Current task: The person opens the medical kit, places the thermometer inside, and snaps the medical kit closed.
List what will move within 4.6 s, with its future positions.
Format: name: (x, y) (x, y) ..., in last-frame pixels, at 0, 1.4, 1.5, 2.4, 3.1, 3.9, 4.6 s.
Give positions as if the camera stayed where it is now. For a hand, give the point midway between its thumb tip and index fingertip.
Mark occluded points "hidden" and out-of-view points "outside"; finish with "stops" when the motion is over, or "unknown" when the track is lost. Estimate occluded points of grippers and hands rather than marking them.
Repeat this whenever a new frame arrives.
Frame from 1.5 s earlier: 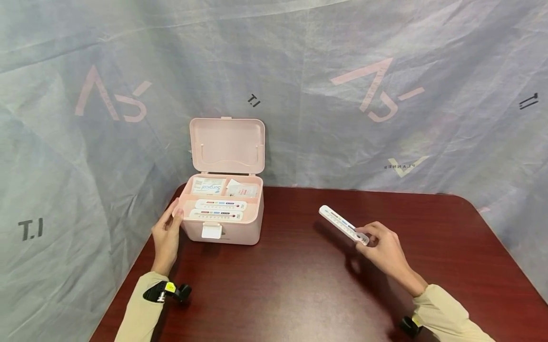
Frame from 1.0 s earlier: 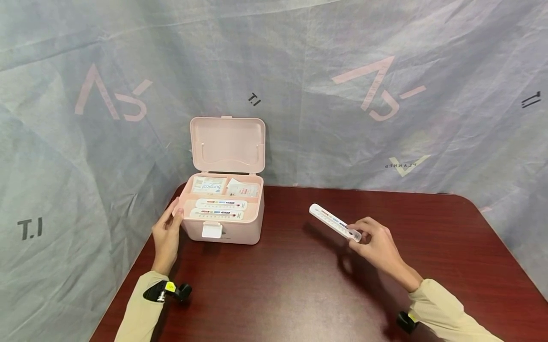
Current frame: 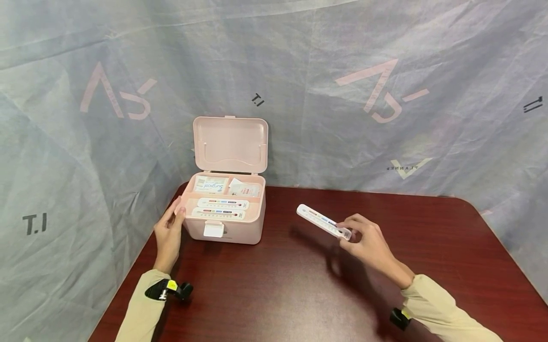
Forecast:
white thermometer in clear case: (324, 222) (304, 217) (302, 217) (293, 215) (287, 213) (278, 211) (272, 209)
right hand: (341, 235) (323, 228) (321, 227) (311, 224) (304, 221) (296, 220) (290, 216)

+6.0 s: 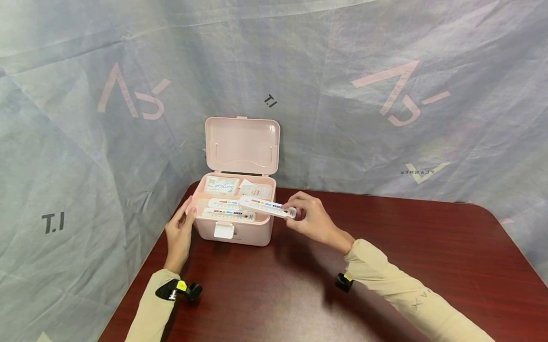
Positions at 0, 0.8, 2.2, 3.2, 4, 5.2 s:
white thermometer in clear case: (267, 207) (261, 205) (246, 203) (237, 203) (235, 204) (233, 206)
right hand: (286, 214) (278, 212) (263, 209) (255, 207) (251, 208) (249, 212)

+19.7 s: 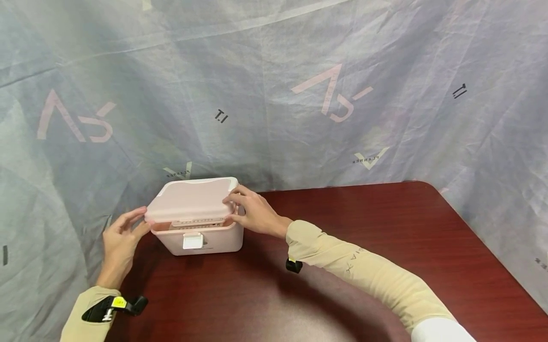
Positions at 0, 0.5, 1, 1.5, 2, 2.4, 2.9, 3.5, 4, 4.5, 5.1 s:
left hand: (149, 216) (150, 219) (151, 223) (153, 227) (168, 241) (186, 245) (184, 241) (184, 236) stops

